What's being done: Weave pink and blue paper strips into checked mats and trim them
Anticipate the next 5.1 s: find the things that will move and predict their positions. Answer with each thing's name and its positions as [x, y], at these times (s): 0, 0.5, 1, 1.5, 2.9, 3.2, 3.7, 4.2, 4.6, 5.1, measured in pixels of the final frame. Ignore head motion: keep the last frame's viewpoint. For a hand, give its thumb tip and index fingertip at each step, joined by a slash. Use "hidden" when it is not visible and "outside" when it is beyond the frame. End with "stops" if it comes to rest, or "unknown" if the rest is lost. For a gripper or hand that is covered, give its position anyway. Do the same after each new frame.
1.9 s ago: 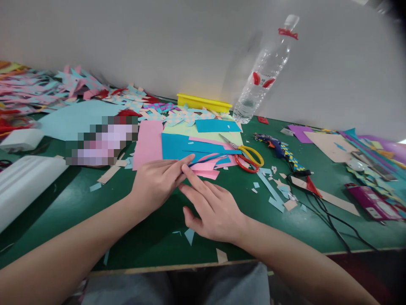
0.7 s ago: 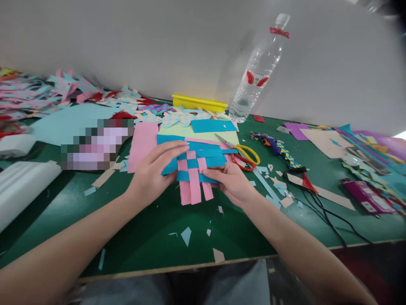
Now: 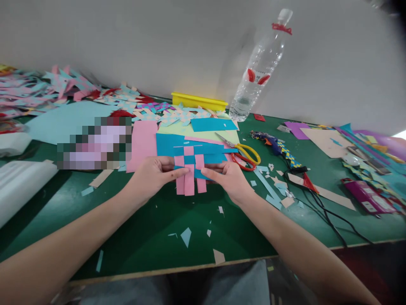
pink and blue woven paper mat: [190, 168] [185, 166] [183, 171] [183, 171] [189, 183] [189, 183] [194, 184] [191, 184] stops
left hand: [189, 170]/[189, 165] [183, 158]/[185, 161] [183, 160]/[186, 165] [183, 159]/[185, 164] [181, 166]/[185, 154] [182, 176]/[180, 172] [199, 195]/[197, 182] [191, 194]/[196, 179] [185, 199]/[194, 172] [181, 197]/[193, 171]
right hand: [201, 172]/[198, 164] [203, 172]/[201, 170] [203, 169]/[199, 175] [203, 168]/[205, 176] [195, 194]/[191, 175] [201, 200]/[197, 178] [209, 197]/[213, 187] [209, 193]/[213, 188] [209, 191]/[213, 189] [211, 183]/[213, 188]

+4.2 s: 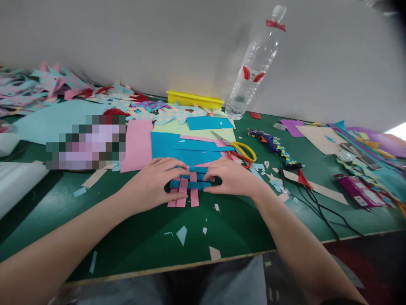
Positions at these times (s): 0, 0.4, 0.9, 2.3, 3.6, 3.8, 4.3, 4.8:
left hand: [186, 192]/[191, 177] [180, 197]/[189, 171] [176, 195]/[188, 169] [178, 187]/[186, 180] [181, 182]/[186, 179] [183, 185]/[187, 183] [173, 165]/[176, 164] [183, 193]/[187, 164]
right hand: [205, 191]/[208, 186] [205, 189]/[209, 187] [207, 181]/[208, 186] [206, 176]/[207, 184] [205, 183]/[207, 185] [204, 184]/[208, 187] [206, 194]/[207, 185] [205, 193]/[210, 187]

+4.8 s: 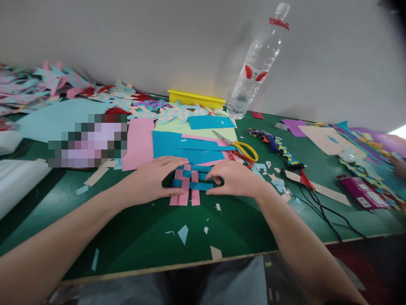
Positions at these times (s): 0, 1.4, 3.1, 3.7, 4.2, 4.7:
left hand: [185, 192]/[189, 163] [184, 183]/[186, 168] [174, 172]/[185, 167] [175, 177]/[186, 172] [176, 177]/[188, 175] [176, 177]/[186, 176]
right hand: [206, 193]/[211, 187] [205, 187]/[202, 172] [200, 171]/[198, 176] [201, 170]/[198, 175] [202, 172]/[198, 177] [207, 173]/[195, 182]

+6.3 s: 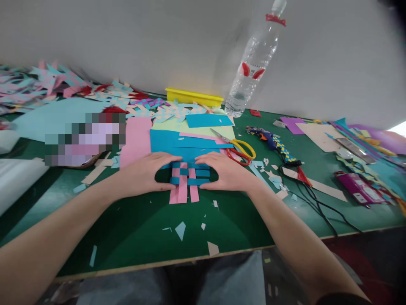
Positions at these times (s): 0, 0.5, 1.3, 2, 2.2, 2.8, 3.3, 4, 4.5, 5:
left hand: [176, 187]/[181, 159] [178, 184]/[182, 160] [178, 176]/[181, 161] [178, 170]/[181, 161] [172, 166]/[179, 159] [172, 175]/[181, 167] [173, 173]/[178, 174] [169, 166]/[175, 166] [178, 188]/[177, 169] [178, 169]/[179, 153]
right hand: [201, 187]/[195, 166] [202, 183]/[196, 165] [196, 193]/[189, 168] [185, 181]/[182, 181] [185, 179]/[182, 178] [188, 175]/[185, 175] [185, 183]/[185, 182] [185, 191]/[184, 182] [191, 180]/[190, 162] [193, 172]/[193, 170]

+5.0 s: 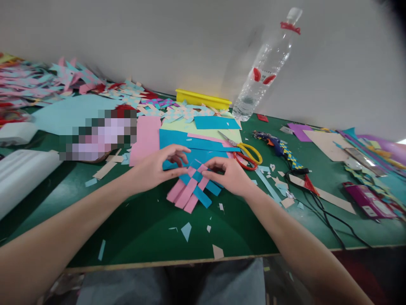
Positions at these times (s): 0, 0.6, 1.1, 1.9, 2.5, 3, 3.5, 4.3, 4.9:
pink and blue woven paper mat: [193, 182] [195, 157] [191, 154] [192, 165] [191, 169] [189, 174] [189, 171] [194, 161] [195, 163]
left hand: [188, 170]/[189, 154] [188, 164]/[187, 151] [184, 160]/[180, 149] [188, 167]/[188, 148] [186, 166]/[190, 164] [189, 172]/[191, 173] [186, 165]/[188, 145] [187, 166]/[185, 161] [187, 166]/[185, 166]
right hand: [202, 174]/[202, 172] [210, 161]/[212, 159] [205, 168]/[208, 156] [207, 170]/[204, 170] [209, 170]/[205, 168] [203, 178]/[201, 178] [205, 171]/[204, 169] [207, 164]/[209, 164] [204, 169]/[206, 165]

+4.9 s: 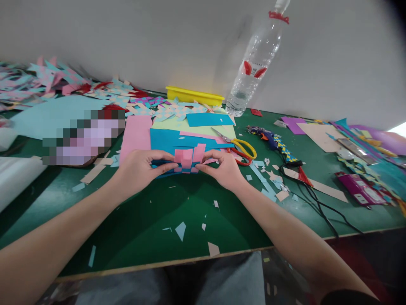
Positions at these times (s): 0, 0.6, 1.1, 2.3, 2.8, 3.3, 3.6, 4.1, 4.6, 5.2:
pink and blue woven paper mat: [186, 161] [185, 164] [186, 162] [187, 161] [181, 167] [179, 166] [178, 165] [182, 164] [183, 164] [181, 161]
left hand: [178, 165]/[176, 165] [177, 166]/[176, 164] [179, 165]/[176, 167] [171, 156]/[162, 132] [160, 143]/[172, 157] unknown
right hand: [196, 166]/[199, 163] [197, 167]/[193, 165] [195, 170]/[192, 164] [206, 163]/[201, 162] [204, 172]/[194, 175] [196, 183]/[192, 157] [193, 170]/[192, 157] [192, 173]/[192, 168] [199, 163]/[198, 162] [200, 169]/[192, 162]

